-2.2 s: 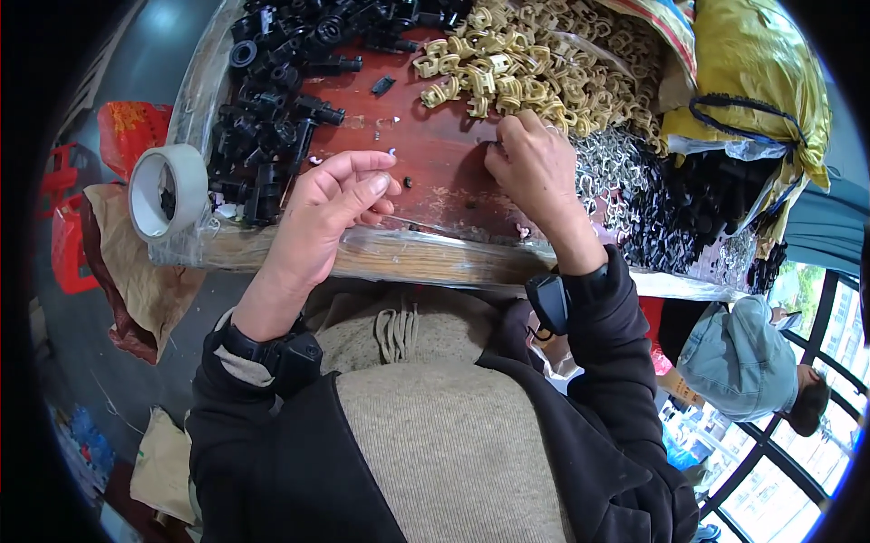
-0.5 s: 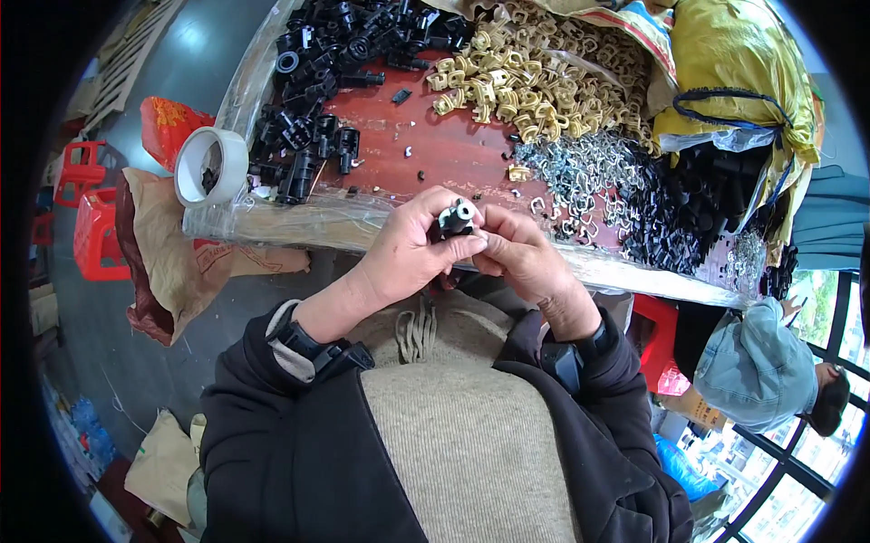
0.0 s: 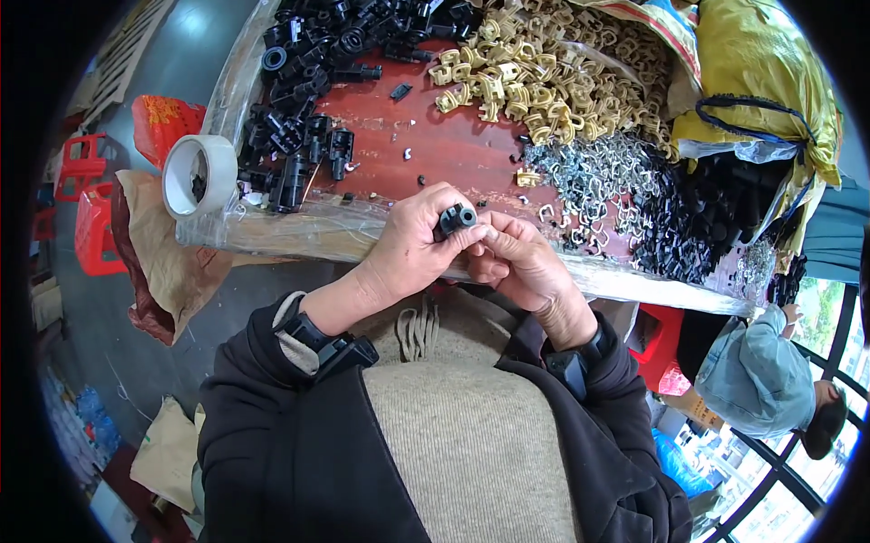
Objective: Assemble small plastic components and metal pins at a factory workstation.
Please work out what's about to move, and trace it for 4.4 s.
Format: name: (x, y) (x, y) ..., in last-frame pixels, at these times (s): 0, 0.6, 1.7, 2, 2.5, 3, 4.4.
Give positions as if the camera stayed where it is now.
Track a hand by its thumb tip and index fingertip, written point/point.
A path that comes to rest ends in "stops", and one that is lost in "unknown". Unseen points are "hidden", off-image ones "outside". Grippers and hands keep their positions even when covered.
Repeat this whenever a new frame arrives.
black plastic lock housing: (454, 220) (474, 229) (488, 238) (489, 240) (493, 227) (491, 231) (499, 240)
left hand: (480, 229)/(469, 222) (473, 226)/(486, 226) (476, 249)/(491, 245) (470, 244)/(489, 236) (473, 233)/(490, 225) (466, 237)/(489, 224) (474, 245)/(494, 234)
right hand: (488, 227)/(478, 231) (495, 249)/(498, 245) (493, 258)/(495, 253) (545, 226)/(548, 217) (555, 213)/(555, 208) (526, 245)/(521, 236) (510, 263)/(520, 259)

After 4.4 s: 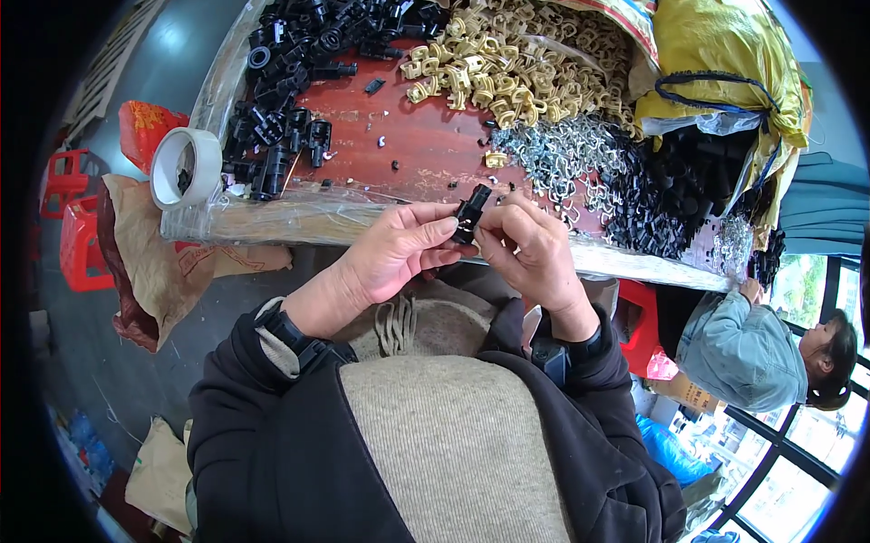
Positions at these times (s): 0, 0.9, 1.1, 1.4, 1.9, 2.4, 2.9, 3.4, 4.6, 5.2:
black plastic lock housing: (470, 214) (461, 215) (459, 212) (457, 211) (456, 206) (464, 216) (463, 207) (447, 202) stops
beige plastic latch insert: (496, 159) (496, 159) (491, 177) (485, 201) (491, 203) (461, 227) (463, 215) (448, 209) stops
left hand: (446, 220)/(466, 210) (444, 220)/(463, 221) (442, 218)/(461, 219) (441, 217)/(461, 214) (438, 215)/(457, 209) (442, 220)/(460, 212) (440, 214)/(458, 205) (435, 208)/(450, 205) stops
right hand: (482, 234)/(491, 228) (496, 199)/(510, 194) (494, 162)/(505, 159) (493, 192)/(500, 192) (497, 204)/(500, 203) (470, 224)/(478, 225) (506, 207)/(520, 202) (519, 213)/(523, 217) (629, 183)/(634, 180) (631, 190)/(639, 191)

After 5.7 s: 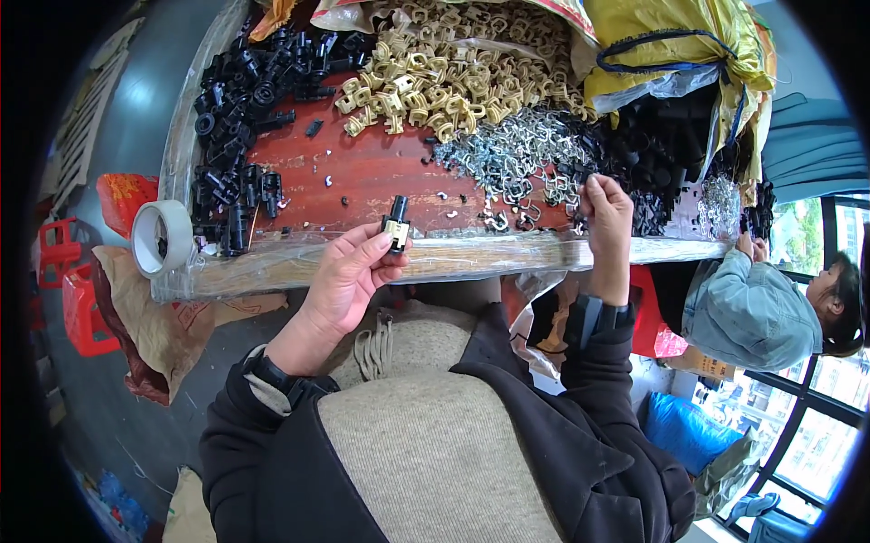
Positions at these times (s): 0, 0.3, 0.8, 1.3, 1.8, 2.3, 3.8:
black plastic lock housing: (396, 225) (407, 226) (420, 232) (434, 241) (430, 250) (407, 245) (413, 266)
beige plastic latch insert: (396, 233) (408, 234) (421, 244) (423, 250) (426, 256) (405, 256) hidden
small black plastic button: hidden (504, 204) (439, 240) (434, 248) (424, 250) (402, 243) hidden
left hand: (382, 236)/(397, 228) (397, 239)/(408, 224) (408, 249)/(417, 228) (418, 254)/(434, 246) (416, 255)/(432, 250) (403, 252)/(414, 237) (419, 263)/(430, 251)
right hand: (590, 179)/(585, 179) (516, 206)/(510, 212) (445, 244)/(446, 259) (433, 258)/(441, 234) (574, 181)/(584, 169) (606, 149)/(624, 141) (439, 293)/(435, 253)

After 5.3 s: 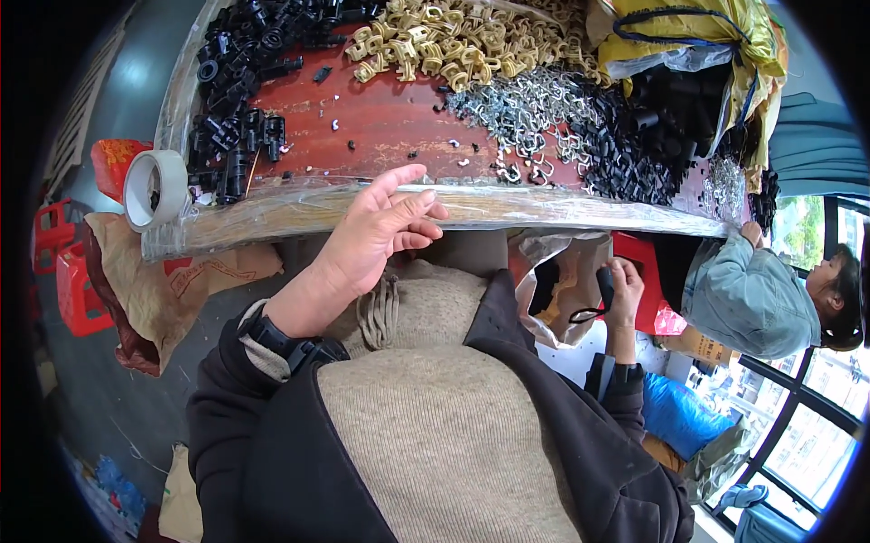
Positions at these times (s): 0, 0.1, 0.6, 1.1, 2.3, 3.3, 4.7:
black plastic lock housing: (273, 134) (273, 134) (273, 134) (271, 144) (268, 221) (314, 182) (357, 181)
left hand: (424, 193)/(425, 173) (421, 192)/(424, 172) (312, 175)/(320, 159) (255, 198)/(259, 180) (259, 230)/(288, 198) (298, 194)/(321, 181) (341, 193)/(360, 187)
right hand: (612, 264)/(607, 261) (608, 266)/(610, 264) (505, 166)/(505, 156) (271, 157)/(290, 134) (313, 149)/(306, 139) (342, 194)/(346, 185) (566, 142)/(575, 132)

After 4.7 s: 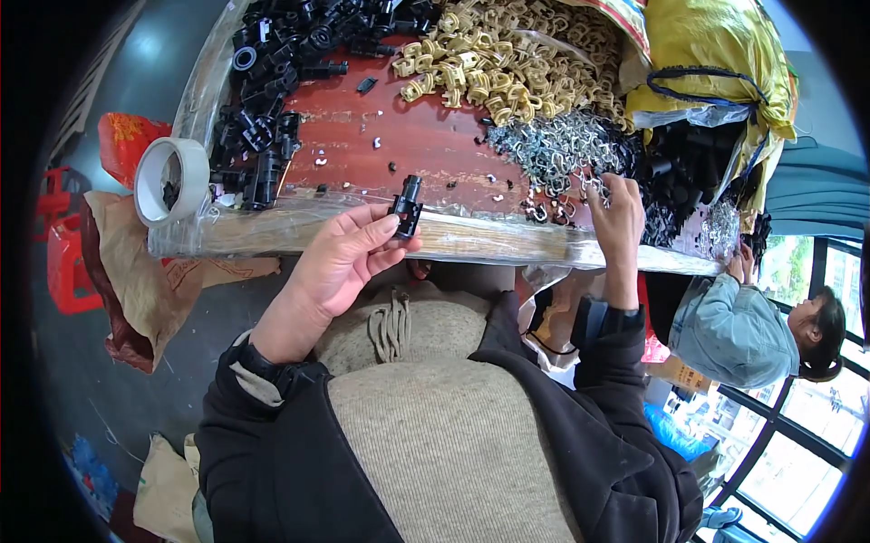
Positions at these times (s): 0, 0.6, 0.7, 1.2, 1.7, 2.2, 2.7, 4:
black plastic lock housing: (406, 208) (431, 217) (435, 216) (423, 213) (420, 206) (432, 213) (442, 224) (409, 216)
small silver metal clip: hidden (596, 182) (557, 187) (447, 217) (439, 227) (430, 231) (440, 239) hidden
left hand: (387, 216)/(403, 211) (407, 225)/(429, 216) (408, 222)/(432, 216) (393, 222)/(426, 212) (395, 219)/(425, 204) (407, 225)/(429, 212) (420, 234)/(440, 221) (396, 230)/(412, 218)
right hand: (592, 186)/(602, 178) (601, 185)/(600, 182) (562, 189)/(560, 184) (457, 223)/(460, 220) (451, 226)/(452, 226) (473, 227)/(474, 230) (452, 240)/(463, 234) (448, 152)/(448, 136)

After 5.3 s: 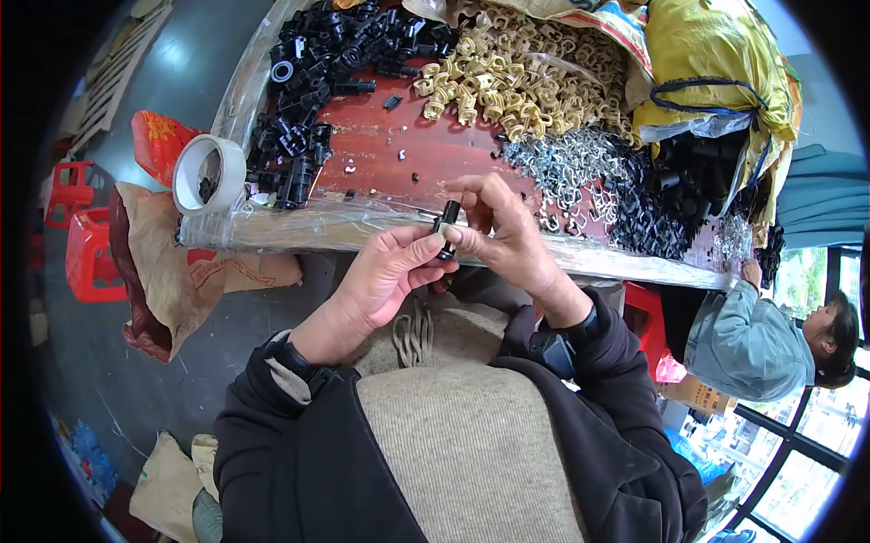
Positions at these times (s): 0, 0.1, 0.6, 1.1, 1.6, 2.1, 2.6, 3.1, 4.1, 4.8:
black plastic lock housing: (446, 229) (446, 234) (449, 232) (437, 226) (432, 221) (459, 235) (459, 239) (459, 242) (442, 260) (471, 271)
small black plastic button: hidden hidden hidden (591, 186) (445, 231) (449, 234) (453, 236) (454, 241) hidden hidden
black plastic outer sleeve: hidden hidden hidden hidden hidden hidden hidden (660, 175) (484, 271) (503, 285)
left hand: (433, 239)/(445, 235) (436, 241)/(447, 238) (435, 232)/(448, 240) (425, 230)/(440, 232) (425, 231)/(441, 225) (442, 246)/(455, 251) (446, 234)/(458, 244) (450, 241)/(458, 237) (461, 257)/(466, 252) (482, 289)/(478, 235)
right hand: (450, 231)/(452, 196) (452, 233)/(455, 198) (606, 191)/(607, 184) (594, 188)/(593, 177) (457, 236)/(446, 208) (453, 258)/(457, 228) (644, 195)/(645, 177) (657, 186)/(662, 161) (475, 289)/(473, 245) (532, 326)/(464, 255)

